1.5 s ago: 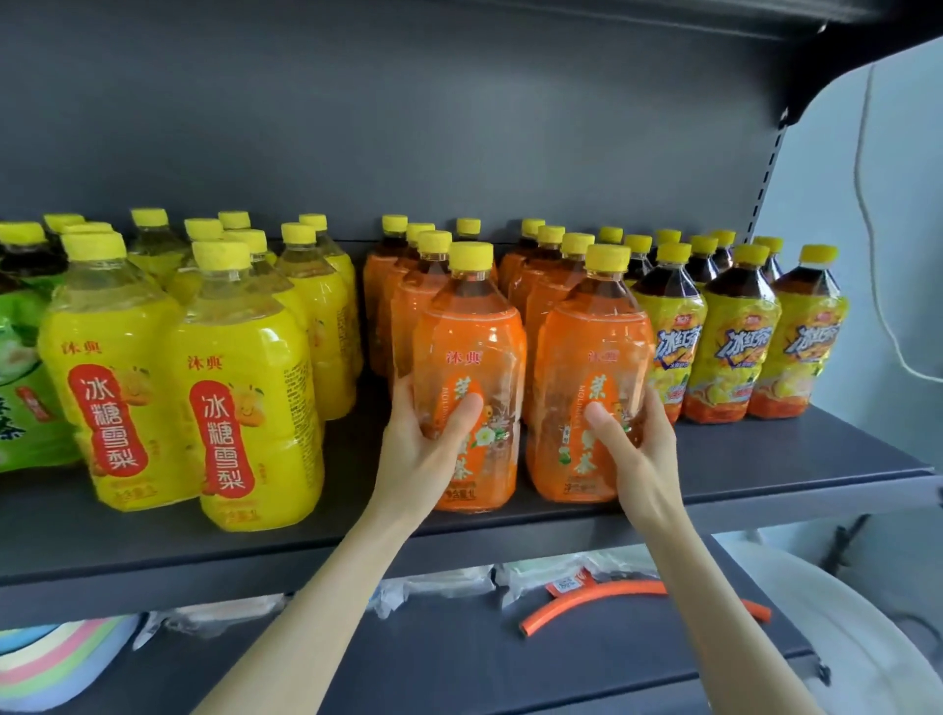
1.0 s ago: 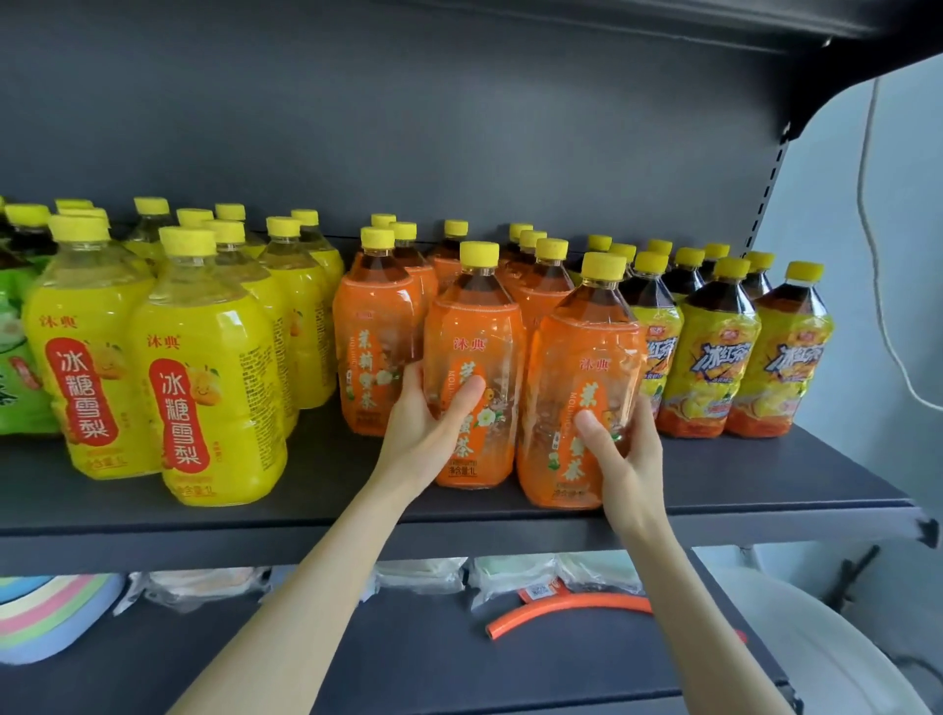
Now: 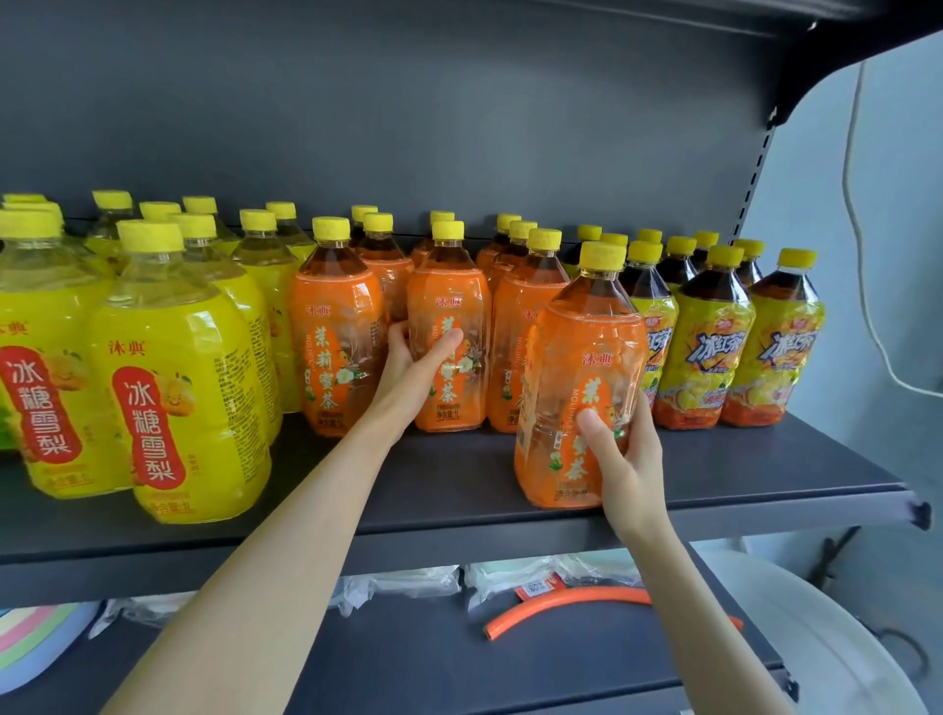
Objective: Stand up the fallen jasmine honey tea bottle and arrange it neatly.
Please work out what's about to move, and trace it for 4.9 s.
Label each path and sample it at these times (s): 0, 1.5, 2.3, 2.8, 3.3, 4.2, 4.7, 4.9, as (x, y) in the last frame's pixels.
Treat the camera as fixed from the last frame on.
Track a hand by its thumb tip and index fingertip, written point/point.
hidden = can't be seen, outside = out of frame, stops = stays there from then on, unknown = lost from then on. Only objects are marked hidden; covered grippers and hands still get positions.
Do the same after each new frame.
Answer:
orange jasmine honey tea bottle: (448, 333) (449, 322) (450, 312) (430, 264) stops
orange jasmine honey tea bottle: (581, 386) (581, 385) (578, 382) (463, 362) (457, 339) (458, 330) stops
left hand: (458, 327)/(413, 311) (443, 353)/(407, 302) (448, 343)/(433, 274) (459, 336)/(425, 299) (458, 336)/(411, 296) (465, 338)/(424, 312) stops
right hand: (577, 410)/(597, 366) (578, 411)/(598, 366) (582, 413)/(602, 366) (466, 389)/(499, 353) (522, 367)/(579, 322) (522, 353)/(552, 320) stops

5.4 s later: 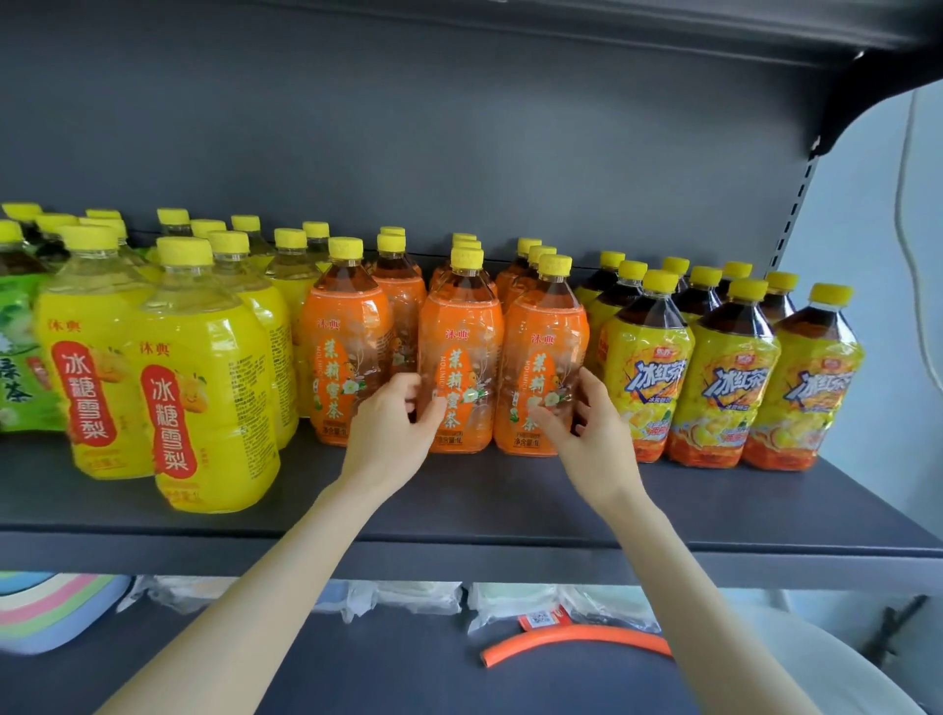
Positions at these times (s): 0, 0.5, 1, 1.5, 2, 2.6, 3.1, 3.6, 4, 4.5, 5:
orange jasmine honey tea bottle: (346, 348) (346, 348) (352, 359) (444, 398) (486, 393) (487, 393) (488, 392) (490, 392) (489, 390) (489, 392) (450, 390)
orange jasmine honey tea bottle: (402, 313) (402, 313) (402, 313) (402, 313) (402, 313) (382, 323) (383, 326) (391, 326) (391, 326) (390, 327) (359, 317)
left hand: (444, 392)/(425, 373) (363, 284)/(315, 252) (380, 307)/(328, 258) (428, 327)/(427, 284) (376, 334)/(346, 323) (395, 342)/(341, 317) (389, 318)/(351, 322) (401, 318)/(367, 323) (398, 320)/(363, 324) (402, 319)/(356, 326) (358, 339)/(395, 333)
right hand: (534, 405)/(571, 366) (456, 343)/(452, 337) (408, 359)/(409, 348) (466, 400)/(482, 366) (479, 397)/(516, 358) (482, 397)/(508, 366) (481, 396)/(507, 365) (480, 400)/(512, 365) (474, 397)/(512, 364) (482, 399)/(508, 365) (436, 392)/(484, 366)

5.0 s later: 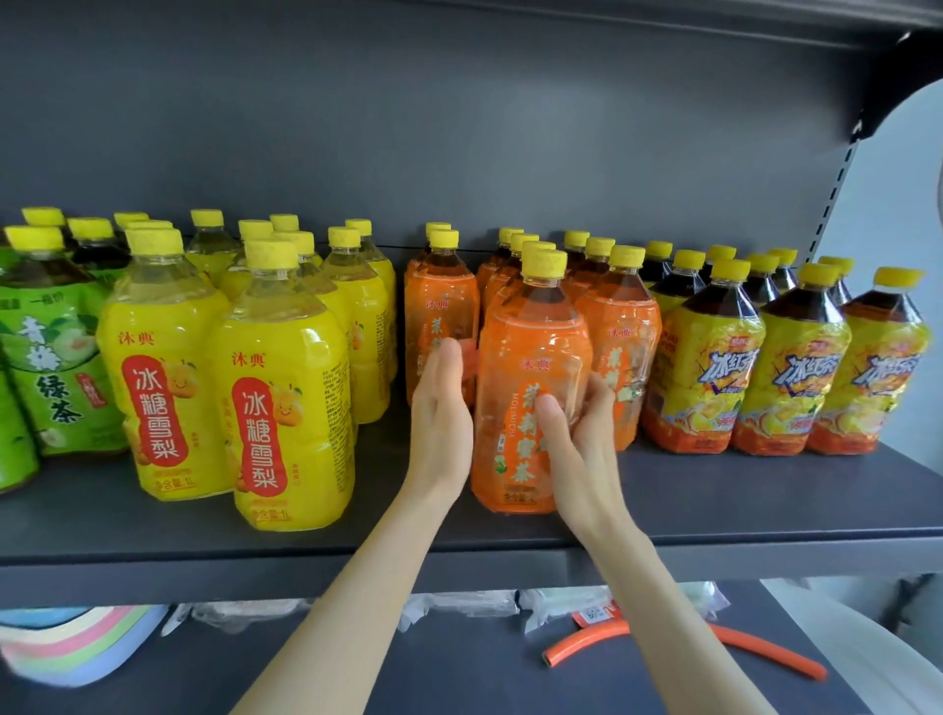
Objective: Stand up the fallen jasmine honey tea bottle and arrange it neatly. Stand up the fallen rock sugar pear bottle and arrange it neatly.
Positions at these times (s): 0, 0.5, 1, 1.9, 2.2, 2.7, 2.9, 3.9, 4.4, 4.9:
orange jasmine honey tea bottle: (530, 389) (457, 372) (442, 352) (441, 352) (442, 354) (430, 316) (430, 316) (430, 316) (430, 316) hidden
yellow rock sugar pear bottle: (283, 395) (283, 395) (283, 395) (283, 395) (283, 395) (283, 395) (283, 395) (272, 396) (255, 405) (345, 403)
yellow rock sugar pear bottle: (162, 373) (162, 373) (162, 373) (162, 373) (162, 373) (162, 373) (162, 373) (133, 372) stops
yellow rock sugar pear bottle: (329, 301) (329, 301) (329, 301) (329, 301) (329, 301) (329, 301) (329, 301) (329, 301) (329, 301) (327, 348)
left hand: (451, 340)/(470, 332) (439, 334)/(420, 320) (450, 325)/(419, 308) (454, 327)/(409, 311) (453, 323)/(396, 304) (403, 373)/(403, 370) (253, 387)/(256, 384) (147, 377)/(103, 322) (112, 395)/(123, 361) (250, 380)/(260, 346)
right hand: (539, 393)/(565, 363) (538, 348)/(568, 308) (520, 351)/(557, 286) (514, 358)/(553, 289) (520, 356)/(553, 287) (482, 327)/(475, 324) (381, 348)/(372, 350) (249, 381)/(306, 358) (252, 380)/(286, 368) (342, 384)/(376, 359)

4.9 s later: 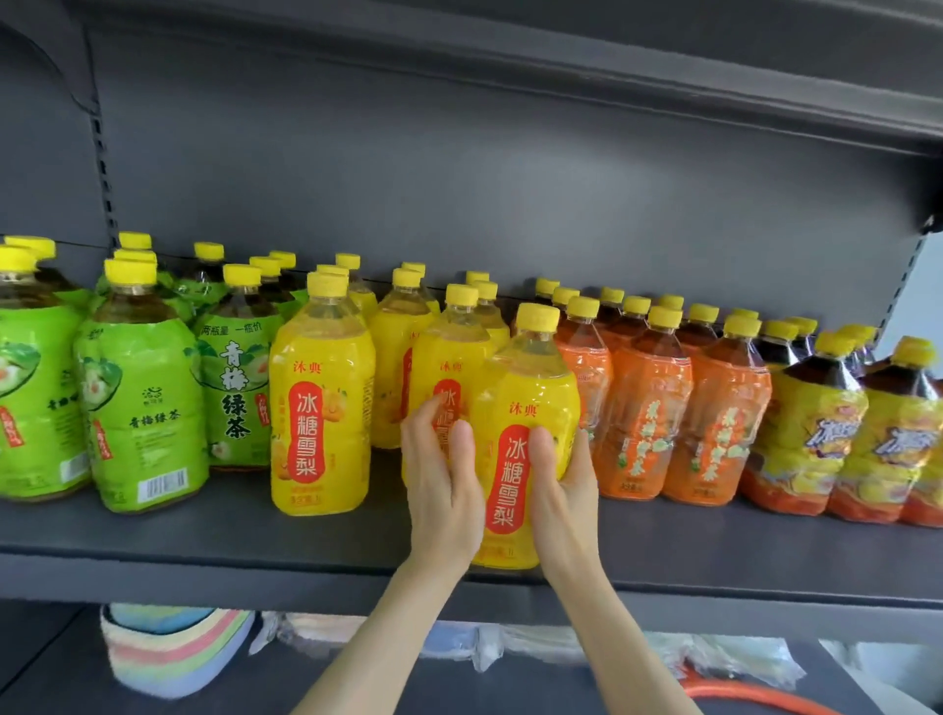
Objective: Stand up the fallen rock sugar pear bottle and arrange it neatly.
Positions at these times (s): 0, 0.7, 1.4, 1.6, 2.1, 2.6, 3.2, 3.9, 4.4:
yellow rock sugar pear bottle: (520, 442) (595, 439) (594, 437) (594, 438) (593, 437) (595, 438) (592, 437) (482, 424) (475, 398)
yellow rock sugar pear bottle: (449, 386) (465, 403) (475, 399) (482, 403) (473, 392) (473, 392) (438, 400) (341, 434) (350, 433)
left hand: (460, 417)/(444, 386) (494, 410)/(448, 376) (498, 407)/(453, 370) (498, 406)/(460, 367) (494, 398)/(447, 361) (497, 374)/(452, 333) (472, 399)/(401, 356) (359, 441)/(290, 382) (357, 443)/(285, 386)
right hand: (535, 426)/(536, 404) (619, 423)/(609, 410) (620, 427)/(609, 409) (620, 426)/(608, 409) (622, 425)/(608, 409) (624, 429)/(606, 410) (608, 429)/(620, 404) (458, 444)/(510, 399) (463, 425)/(525, 394)

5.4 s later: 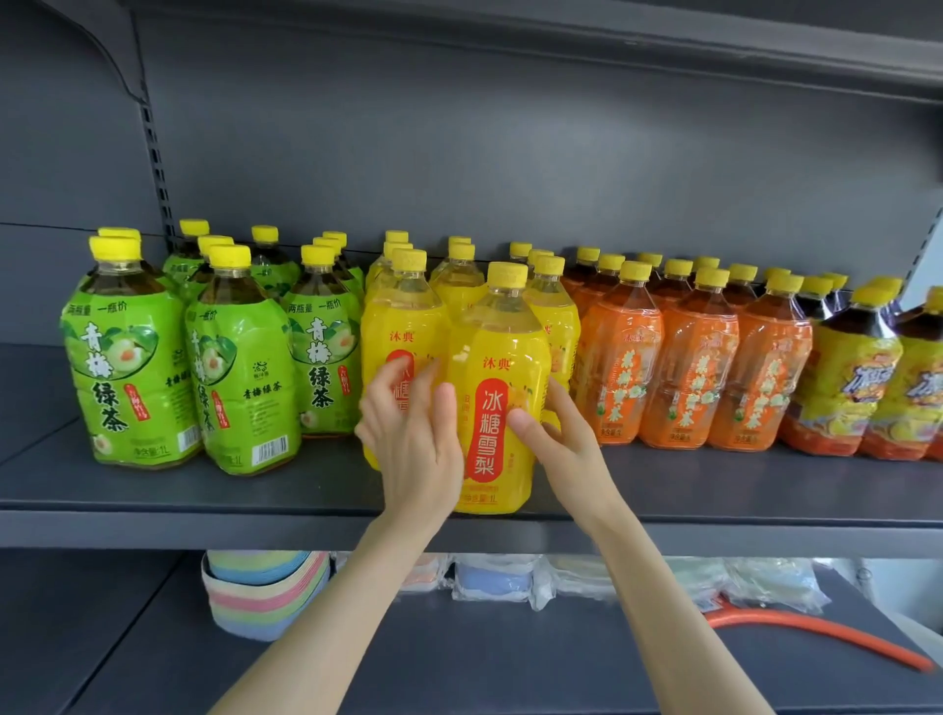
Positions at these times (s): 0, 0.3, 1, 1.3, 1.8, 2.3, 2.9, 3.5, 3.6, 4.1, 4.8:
yellow rock sugar pear bottle: (404, 358) (403, 363) (383, 366) (383, 367) (438, 384) (456, 381) (439, 375) (444, 373) stops
yellow rock sugar pear bottle: (498, 395) (498, 382) (469, 357) (466, 356) (430, 316) stops
yellow rock sugar pear bottle: hidden hidden hidden hidden (380, 319) (380, 319) (361, 330) (376, 333) (375, 334) (377, 328) (384, 323)
left hand: (448, 378)/(434, 358) (432, 369)/(359, 328) (409, 378)/(343, 338) (401, 375)/(345, 338) (378, 375)/(404, 356) (378, 376)/(358, 345) (404, 257)/(369, 215) (419, 283)/(388, 229) (413, 301)/(399, 232) (400, 317)/(392, 242) (400, 311)/(393, 236)
right hand: (506, 412)/(522, 367) (490, 417)/(519, 365) (451, 383)/(506, 362) (464, 371)/(498, 360) (441, 411)/(465, 364) (473, 398)/(498, 359) (468, 388)/(490, 354) (466, 391)/(486, 356) (465, 392)/(485, 357) (463, 382)/(484, 362) (464, 378)/(488, 358)

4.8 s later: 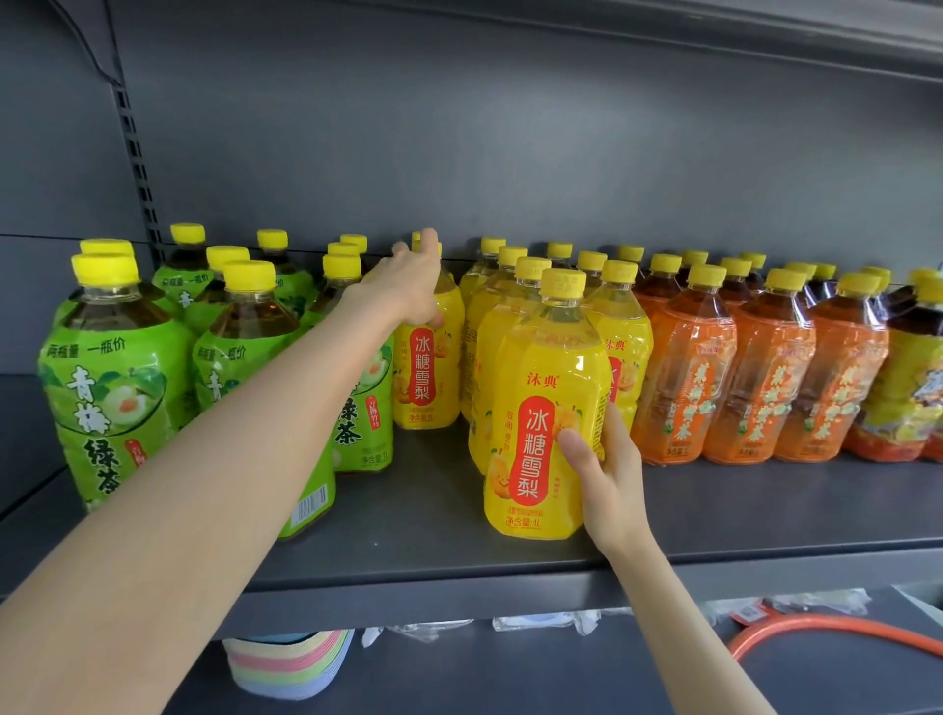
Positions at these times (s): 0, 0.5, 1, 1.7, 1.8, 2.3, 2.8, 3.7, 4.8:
yellow rock sugar pear bottle: (547, 411) (546, 412) (499, 414) (436, 387) (438, 384) (435, 368) (433, 367) (441, 342) (441, 342)
yellow rock sugar pear bottle: (494, 339) (494, 339) (494, 339) (494, 339) (494, 339) (522, 373) (518, 371) (521, 368) (441, 410)
yellow rock sugar pear bottle: (429, 342) (426, 341) (400, 283) (400, 283) (400, 283) hidden hidden hidden hidden
left hand: (441, 326)/(429, 241) (420, 318)/(428, 237) (462, 237)/(463, 238) (451, 390)/(452, 265) (453, 390)/(458, 273) (437, 389)/(447, 269) (465, 397)/(441, 269) (522, 308)/(493, 264) (469, 278)/(425, 245)
right hand: (564, 418)/(562, 383) (564, 418)/(563, 385) (514, 438)/(534, 394) (485, 415)/(523, 360) (493, 412)/(540, 334) (509, 438)/(536, 336) (501, 432)/(528, 332) (575, 381)/(587, 350) (535, 327)/(544, 269)

